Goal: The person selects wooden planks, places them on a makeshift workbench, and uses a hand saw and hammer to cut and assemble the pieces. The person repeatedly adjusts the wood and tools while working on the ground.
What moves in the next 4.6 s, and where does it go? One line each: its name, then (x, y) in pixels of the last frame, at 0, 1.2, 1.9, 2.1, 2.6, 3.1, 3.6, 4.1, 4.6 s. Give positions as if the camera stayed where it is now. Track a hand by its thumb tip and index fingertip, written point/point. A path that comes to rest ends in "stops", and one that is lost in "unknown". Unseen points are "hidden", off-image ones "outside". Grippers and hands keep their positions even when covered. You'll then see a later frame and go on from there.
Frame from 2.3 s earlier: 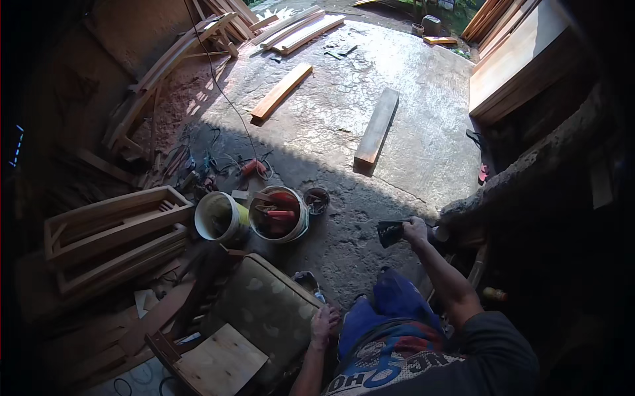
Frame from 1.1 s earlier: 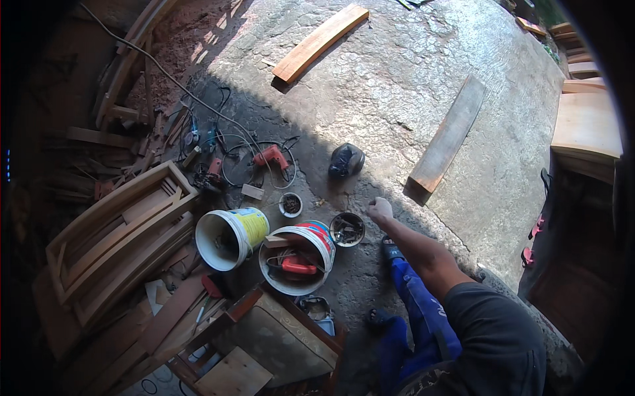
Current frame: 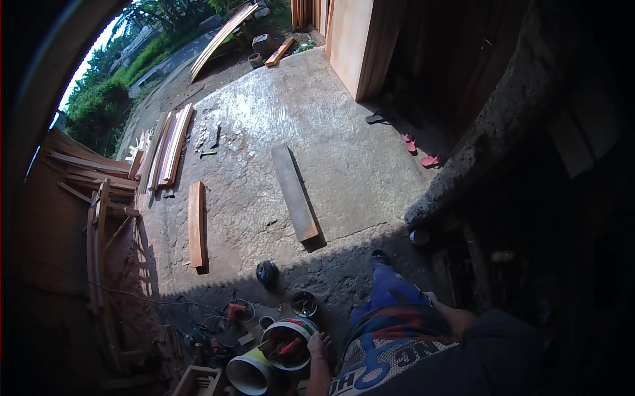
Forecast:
left hand: (315, 331)/(318, 330) (329, 264)/(336, 265) (272, 179)/(279, 182) (282, 184)/(287, 186) (208, 182)/(215, 187) (216, 176)/(222, 176) (199, 172)/(205, 173) (177, 173)/(184, 176) (184, 138)/(190, 140)
right hand: (418, 296)/(419, 297) (340, 158)/(340, 160) (331, 107)/(331, 108) (291, 94)/(293, 96) (245, 107)/(247, 109) (214, 110)/(216, 111) (197, 116)/(199, 117) (187, 135)/(189, 136) (188, 149)/(195, 152)

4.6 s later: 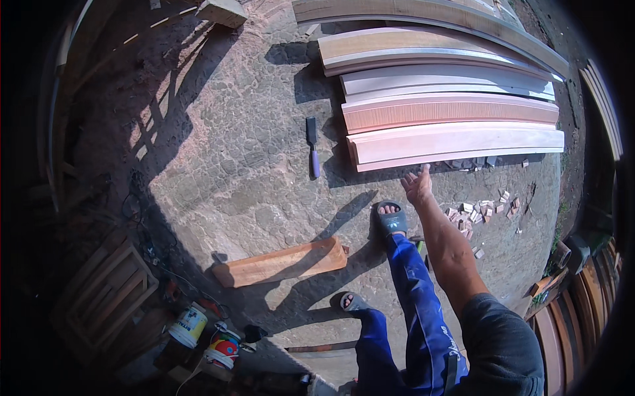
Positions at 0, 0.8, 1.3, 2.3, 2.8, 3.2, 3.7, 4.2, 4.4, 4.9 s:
long pink rebated plank: (458, 143) (461, 148) (426, 239) (386, 332) (347, 346) (347, 340) (346, 318) (330, 311) stops
left hand: (355, 384)/(354, 378) (366, 281)/(366, 275) (296, 315)/(303, 293) (347, 389)/(350, 380) (343, 395)/(347, 386) (357, 381)/(356, 378) (374, 372)/(376, 366) (372, 367)/(371, 363) (369, 367)/(366, 364) (356, 351)/(352, 346)
right hand: (427, 163)/(418, 172) (426, 162)/(424, 170) (346, 289)/(344, 292) (419, 280)/(407, 274) (339, 346)/(343, 341) (341, 332)/(346, 327) (338, 324)/(343, 316) (343, 327)/(349, 312) (352, 311)/(355, 299) (422, 228)/(421, 222)

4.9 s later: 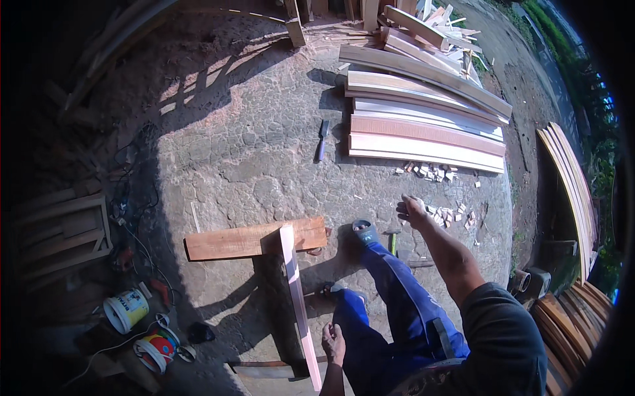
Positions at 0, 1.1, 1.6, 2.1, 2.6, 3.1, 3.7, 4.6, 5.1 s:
long pink rebated plank: (429, 150) (427, 155) (464, 176) (465, 235) (508, 269) (489, 248) (478, 217) (247, 299) (241, 340)
left hand: (336, 325)/(331, 323) (362, 304)/(352, 310) (358, 197)/(355, 204) (374, 291)/(366, 285) (544, 346)/(532, 326) (426, 260)/(407, 250) (381, 263)/(374, 262) (335, 319)/(329, 317) (323, 330)/(320, 328)
right hand: (401, 195)/(399, 197) (379, 156)/(379, 159) (426, 202)/(414, 209) (436, 282)/(410, 285) (504, 247)/(490, 248) (507, 272)/(496, 276) (518, 249)/(525, 236) (246, 312)/(233, 294) (231, 352)/(222, 346)

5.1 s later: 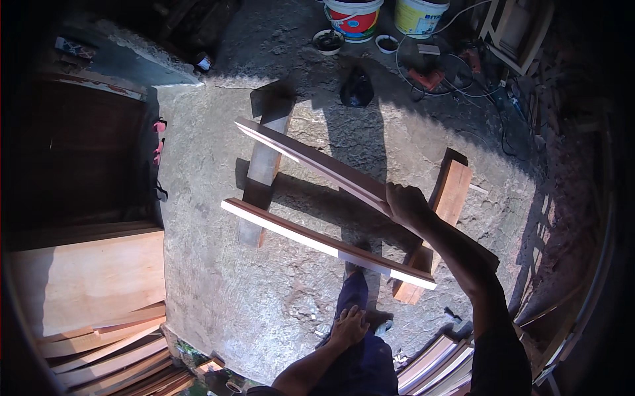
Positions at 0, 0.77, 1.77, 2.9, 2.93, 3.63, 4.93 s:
long pink rebated plank: (365, 188) (413, 147) stops
long grey-tan plank: (438, 388) (438, 388) (438, 388) (438, 388) (438, 388) (448, 377) (426, 384)
left hand: (368, 324)/(363, 310) (359, 323)/(353, 310) (397, 319)/(392, 308) (492, 352)/(495, 343) (492, 353)/(495, 345) (471, 354)/(475, 353) (456, 351)/(459, 348)
right hand: (383, 203)/(395, 194) (407, 203)/(406, 192) (381, 385)/(379, 383) (428, 388)/(419, 384) (431, 387)/(423, 383) (448, 368)/(437, 367) (436, 374)/(428, 372)

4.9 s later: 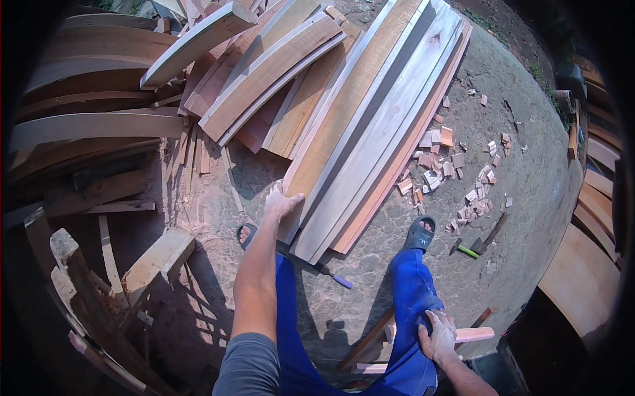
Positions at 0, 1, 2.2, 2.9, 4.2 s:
long grey-tan plank: (357, 99) (339, 75) stops
short pale tenoned board: (196, 46) (196, 46) (304, 112) (337, 111) (337, 111)
short tan tenoned board: (273, 79) (273, 79) (273, 79) (286, 83) (312, 98)
short yellowish board: (263, 48) (263, 48) (263, 48) (267, 59) (291, 66)
short pink tenoned board: (226, 67) (226, 67) (226, 67) (226, 67) (249, 59)
left hand: (303, 196)/(285, 182) (262, 252)/(253, 236) (197, 185)/(197, 179) (196, 183)/(199, 179) (193, 182)/(204, 180)
right hand: (422, 329)/(430, 313) (406, 287)/(415, 275) (312, 94)/(289, 81) (240, 139)/(242, 130) (215, 104)/(209, 97)

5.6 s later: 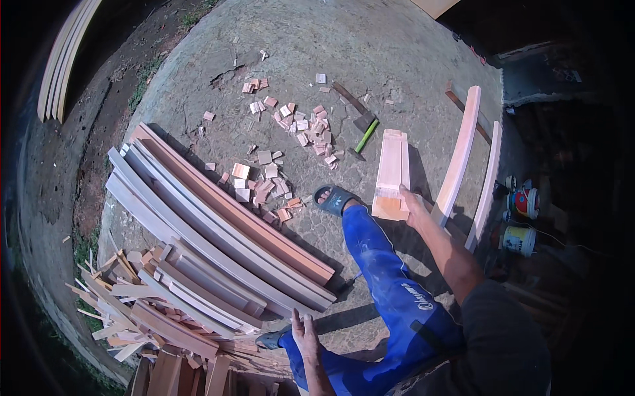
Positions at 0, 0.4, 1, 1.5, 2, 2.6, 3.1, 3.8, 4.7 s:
short pink tenoned board: (392, 174) (414, 161) stops
short pink tenoned board: (175, 330) (175, 330) (174, 323) (183, 336) (293, 302) (396, 140) stops
short pink tenoned board: hidden (188, 312) (188, 312) (188, 312) (188, 312) (188, 312) (188, 312) (181, 302) (275, 283)
left hand: (305, 318)/(293, 311) (286, 348)/(278, 346) (210, 341)/(193, 354) (209, 360)/(195, 355) (301, 376)/(310, 353) (282, 353)/(280, 349) (237, 340)/(233, 342) (213, 317)/(206, 318) (311, 334)/(309, 328)
right hand: (397, 186)/(389, 192) (395, 205)/(396, 199) (349, 317)/(348, 301) (333, 324)/(330, 308) (295, 322)/(288, 313) (407, 176)/(407, 182) (279, 311)/(271, 292) (335, 322)/(338, 305) (303, 305)/(302, 294)

